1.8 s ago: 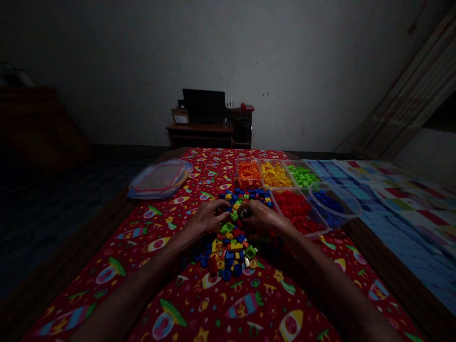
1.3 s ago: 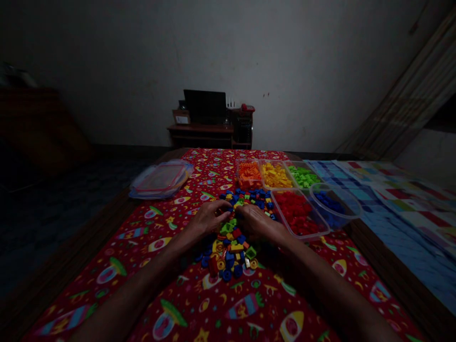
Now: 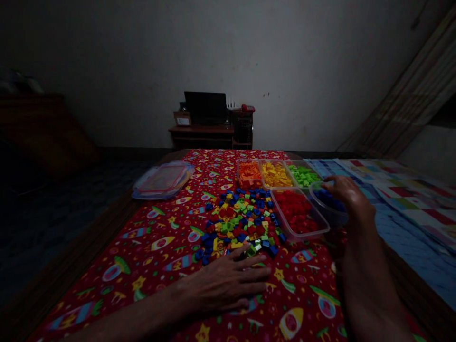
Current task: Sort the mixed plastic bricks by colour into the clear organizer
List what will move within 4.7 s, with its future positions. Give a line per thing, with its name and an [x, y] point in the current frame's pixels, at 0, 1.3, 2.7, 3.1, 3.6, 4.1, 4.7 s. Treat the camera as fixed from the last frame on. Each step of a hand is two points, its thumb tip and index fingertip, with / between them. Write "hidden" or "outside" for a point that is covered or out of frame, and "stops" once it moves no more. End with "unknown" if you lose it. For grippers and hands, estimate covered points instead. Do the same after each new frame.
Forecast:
bunch of green bricks: hidden hidden hidden [247, 198] [248, 197] [251, 200] [306, 165]
left hand: [252, 304]/[272, 292] [236, 229]/[231, 205] [242, 207]/[240, 205] [241, 192]/[237, 200] [244, 186]/[245, 194] [244, 185]/[250, 185] [213, 185]/[216, 185]
right hand: [325, 183]/[323, 181] [246, 218]/[239, 211] [257, 205]/[257, 207] [256, 201]/[255, 203] [249, 200]/[245, 194] [247, 203]/[241, 200] [304, 163]/[303, 161]

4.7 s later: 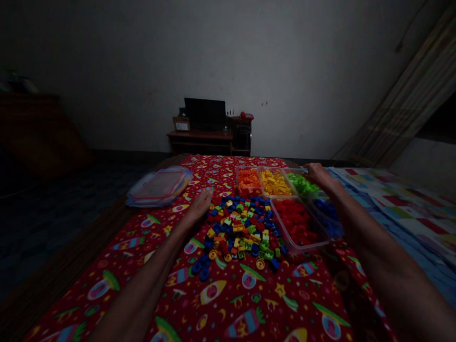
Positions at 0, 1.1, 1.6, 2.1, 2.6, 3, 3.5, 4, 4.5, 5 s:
bunch of blue bricks: hidden hidden [229, 202] [233, 197] [239, 201] [234, 205] [235, 215] [243, 206] [246, 205] [293, 183]
left hand: [212, 193]/[215, 193] [220, 207]/[226, 204] [224, 209]/[226, 204] [228, 197]/[232, 197] [235, 197]/[237, 200] [227, 188]/[237, 191] [226, 203]/[230, 200] [230, 206]/[232, 196] [240, 204]/[239, 194] [227, 192]/[228, 182]
right hand: [303, 171]/[303, 170] [239, 206]/[237, 209] [235, 207]/[231, 209] [239, 202]/[229, 191] [248, 209]/[239, 187] [238, 208]/[235, 200] [233, 222]/[230, 212] [243, 211]/[239, 206] [245, 210]/[238, 205] [288, 187]/[283, 180]

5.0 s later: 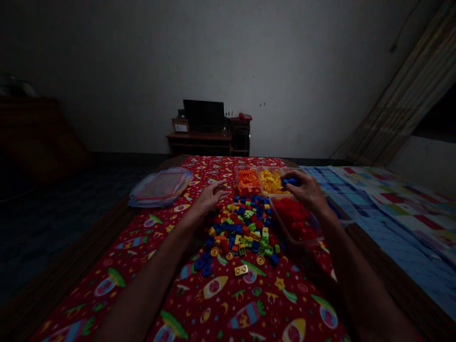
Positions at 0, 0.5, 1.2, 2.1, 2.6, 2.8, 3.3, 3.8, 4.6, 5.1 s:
bunch of blue bricks: [290, 181] [322, 199] hidden hidden hidden hidden hidden hidden hidden hidden
bunch of red bricks: hidden hidden hidden hidden [220, 215] [223, 211] [230, 203] [231, 204] [241, 198] [298, 198]
left hand: [227, 191]/[228, 182] [220, 200]/[222, 198] [220, 210]/[222, 203] [219, 206]/[219, 204] [216, 218]/[217, 217] [217, 217]/[219, 216] [226, 204]/[228, 201] [232, 199]/[234, 191] [226, 185]/[229, 180] [220, 186]/[223, 179]
right hand: [286, 185]/[281, 179] [314, 187]/[309, 185] [237, 206]/[234, 210] [236, 208]/[237, 214] [227, 218]/[225, 215] [229, 215]/[228, 214] [234, 205]/[230, 202] [228, 212]/[225, 203] [238, 201]/[234, 194] [297, 197]/[293, 192]

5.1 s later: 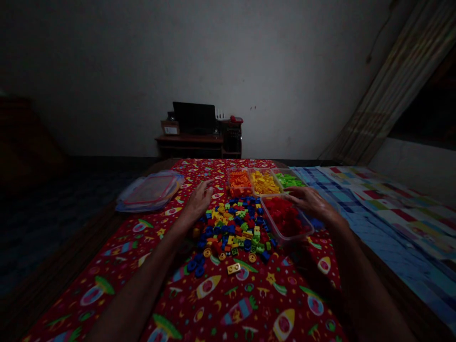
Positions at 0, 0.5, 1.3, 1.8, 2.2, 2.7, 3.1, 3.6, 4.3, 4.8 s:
bunch of yellow bricks: hidden hidden hidden hidden hidden [224, 203] [225, 201] [225, 201] [225, 204] [262, 175]
left hand: [211, 188]/[214, 181] [195, 248]/[190, 217] [237, 209]/[233, 194] [220, 213]/[224, 213] [216, 209]/[219, 203] [211, 202]/[211, 196] [212, 206]/[212, 210] [216, 216]/[217, 212] [226, 208]/[228, 200] [202, 200]/[204, 196]
right hand: [286, 197]/[283, 191] [252, 208]/[246, 207] [252, 216]/[247, 219] [248, 234]/[247, 235] [248, 222]/[244, 220] [225, 206]/[222, 203] [226, 202]/[225, 201] [227, 201]/[228, 206] [222, 201]/[222, 207] [261, 174]/[262, 177]

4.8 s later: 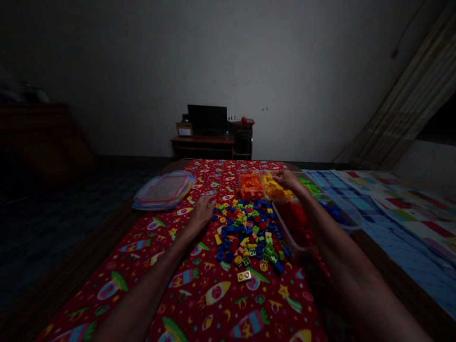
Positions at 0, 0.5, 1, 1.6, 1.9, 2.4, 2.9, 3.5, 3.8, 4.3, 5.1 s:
bunch of yellow bricks: hidden hidden hidden hidden hidden [222, 211] [229, 205] [244, 201] [272, 179] hidden hidden
left hand: [214, 201]/[216, 197] [220, 211]/[225, 203] [216, 209]/[221, 201] [212, 215]/[215, 214] [222, 223]/[224, 224] [221, 212]/[221, 214] [229, 208]/[230, 206] [235, 208]/[237, 206] [216, 206]/[218, 206] [228, 217]/[232, 209] [239, 224]/[242, 223]
right hand: [274, 177]/[274, 180] [235, 204]/[231, 206] [228, 202]/[228, 201] [232, 202]/[231, 205] [232, 206]/[231, 209] [235, 205]/[234, 208] [229, 205]/[228, 205] [241, 204]/[244, 199] [271, 182]/[270, 180] unknown

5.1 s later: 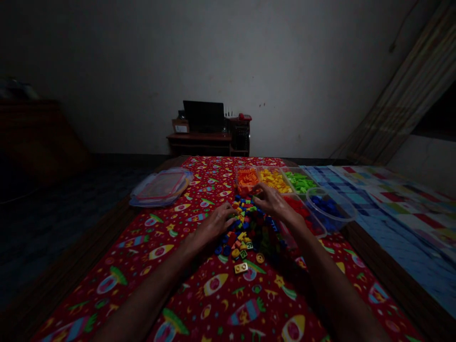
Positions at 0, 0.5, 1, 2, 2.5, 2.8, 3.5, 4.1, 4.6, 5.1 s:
pile of mixed plastic bricks: [245, 231] [244, 232] [244, 232] [245, 227] [242, 217] [248, 219] [241, 228] stops
bunch of green bricks: hidden [229, 206] [230, 210] [292, 175] hidden hidden hidden hidden hidden hidden
bunch of blue bricks: hidden hidden hidden hidden hidden hidden [240, 205] [234, 206] [260, 185] [319, 183]
left hand: [236, 219]/[239, 218] [231, 207]/[235, 207] [234, 202]/[237, 202] [288, 282]/[292, 275] [264, 251]/[266, 250] [249, 230]/[255, 226] [229, 214]/[231, 213] [231, 212]/[231, 209] [225, 206]/[227, 201] [217, 205]/[220, 206]
right hand: [255, 198]/[251, 195] [248, 211]/[250, 211] [234, 210]/[233, 207] [289, 175]/[288, 168] [274, 213]/[265, 207] unknown

